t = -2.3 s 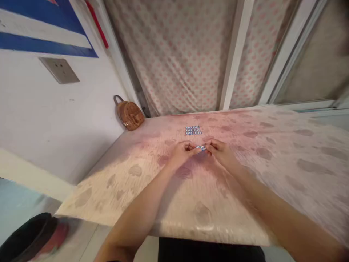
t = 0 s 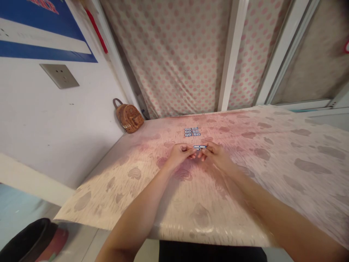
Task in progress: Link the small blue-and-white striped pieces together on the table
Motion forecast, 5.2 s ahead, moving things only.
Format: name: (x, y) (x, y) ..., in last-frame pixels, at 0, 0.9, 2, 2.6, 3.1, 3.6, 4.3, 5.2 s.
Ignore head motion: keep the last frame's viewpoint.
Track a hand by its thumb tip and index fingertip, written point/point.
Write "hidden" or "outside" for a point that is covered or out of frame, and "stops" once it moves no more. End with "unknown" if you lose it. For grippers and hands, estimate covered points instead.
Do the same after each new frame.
short strip of linked striped pieces: (200, 147) (198, 147) (198, 145) (198, 145) (202, 144) (197, 146) (192, 140) hidden
left hand: (199, 149)/(196, 153) (193, 145)/(193, 148) (194, 146)/(193, 148) (196, 146)/(194, 149) (194, 143)/(195, 146) (194, 146)/(193, 149) (188, 137)/(186, 139) (205, 141)/(202, 135)
right hand: (200, 149)/(201, 150) (201, 145)/(203, 151) (203, 150)/(198, 143) (203, 147)/(203, 150) (204, 144)/(207, 149) (203, 146)/(205, 149) (222, 143)/(222, 146) (225, 145)/(226, 149)

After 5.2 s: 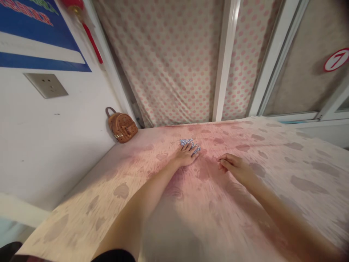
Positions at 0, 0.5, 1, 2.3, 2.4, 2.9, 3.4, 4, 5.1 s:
bunch of blue-and-white striped pieces: (189, 145) (187, 160) (183, 162) (185, 170) (182, 173) (188, 170) (186, 169) (188, 179) (189, 177)
left hand: (199, 153)/(197, 146) (192, 182)/(189, 167) (189, 150)/(184, 143) (188, 174)/(181, 162) (176, 187)/(169, 170) (196, 175)/(189, 160) (190, 173)/(181, 159) (184, 195)/(181, 177) (193, 140)/(190, 137)
right hand: (218, 160)/(219, 164) (221, 162)/(221, 166) (219, 165)/(219, 170) (218, 166)/(219, 171) (218, 167)/(219, 171) (218, 167)/(221, 172) (218, 166)/(220, 171) (218, 167)/(219, 172) (219, 170)/(220, 175)

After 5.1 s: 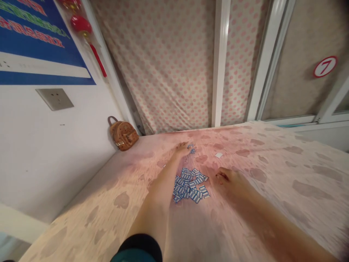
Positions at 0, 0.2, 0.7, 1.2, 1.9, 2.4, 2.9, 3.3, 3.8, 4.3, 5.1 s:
left hand: (192, 147)/(190, 143) (194, 151)/(192, 146) (185, 178)/(181, 167) (187, 152)/(184, 146) (189, 170)/(185, 163) (191, 159)/(189, 152) (197, 161)/(194, 155) (199, 178)/(196, 167) (188, 180)/(181, 167) (191, 178)/(186, 163) (177, 167)/(172, 158)
right hand: (219, 176)/(221, 182) (219, 177)/(221, 183) (219, 175)/(219, 180) (219, 177)/(220, 183) (217, 178)/(219, 184) (218, 178)/(219, 183) (216, 179)/(218, 186) (217, 178)/(218, 183) (216, 176)/(219, 182) (226, 166)/(222, 159) (220, 162)/(222, 155)

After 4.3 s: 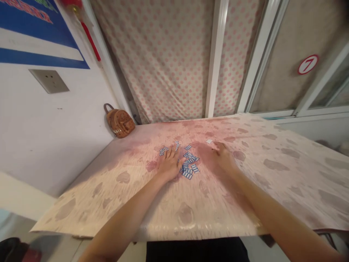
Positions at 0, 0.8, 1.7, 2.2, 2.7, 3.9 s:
small blue-and-white striped piece: (209, 141) (210, 141) hidden hidden hidden (197, 156)
left hand: (185, 158)/(180, 147) (173, 150)/(168, 143) (172, 151)/(168, 145) (172, 151)/(170, 146) (173, 153)/(171, 147) (182, 160)/(181, 152)
right hand: (215, 150)/(212, 144) (210, 147)/(213, 141) (211, 141)/(210, 141) (209, 142)/(209, 141) unknown

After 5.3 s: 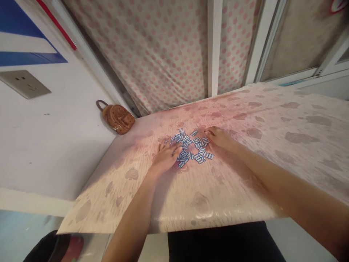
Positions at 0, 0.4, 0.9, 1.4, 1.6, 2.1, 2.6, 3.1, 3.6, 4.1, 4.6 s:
small blue-and-white striped piece: (205, 140) (205, 140) (205, 140) (205, 140) (205, 140) (205, 140) (205, 140) (205, 140) (205, 140) (202, 137) (192, 142)
small blue-and-white striped piece: hidden hidden hidden hidden hidden hidden (176, 147) (175, 146) (176, 148) (179, 142) (188, 145)
left hand: (182, 148)/(183, 144) (186, 151)/(187, 147) (179, 147)/(181, 145) (194, 156)/(195, 150) (188, 151)/(188, 149) (180, 146)/(182, 148) (180, 147)/(180, 145) (179, 146)/(180, 144) (182, 150)/(180, 148) (181, 145)/(183, 141) (186, 145)/(187, 139)
right hand: (207, 132)/(205, 134) (207, 133)/(204, 134) (208, 134)/(205, 136) (209, 135)/(204, 135) (209, 135)/(204, 135) (209, 135)/(204, 136) (208, 136)/(203, 136) (208, 136)/(203, 137) (208, 136)/(202, 137) (203, 135)/(198, 135) (196, 140)/(195, 142)

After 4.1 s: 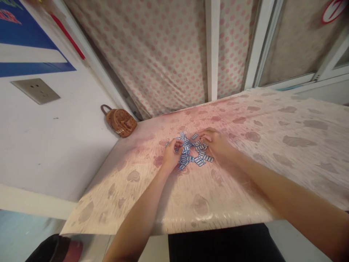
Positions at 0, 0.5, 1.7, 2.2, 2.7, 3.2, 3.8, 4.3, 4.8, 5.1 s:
small blue-and-white striped piece: (202, 140) (192, 145) (191, 145) (190, 143) (194, 143) (192, 142) (192, 144) (192, 144) (191, 145) (182, 140)
small blue-and-white striped piece: (179, 145) (189, 148) (188, 145) (187, 145) (185, 142) (188, 143) (188, 145) (189, 145) (188, 145) (179, 141)
left hand: (182, 148)/(183, 144) (186, 148)/(187, 142) (190, 148)/(187, 141) (185, 143)/(184, 146) (182, 144)/(182, 146) (186, 145)/(186, 146) (188, 145)/(189, 147) (188, 145)/(188, 148) (188, 146)/(188, 146) (176, 142)/(177, 142)
right hand: (203, 138)/(198, 138) (196, 143)/(195, 145) (193, 147)/(195, 148) (193, 145)/(195, 147) (198, 141)/(195, 139) (196, 142)/(196, 142) (196, 143)/(196, 144) (194, 143)/(195, 142) (192, 145)/(194, 147) (199, 141)/(195, 142)

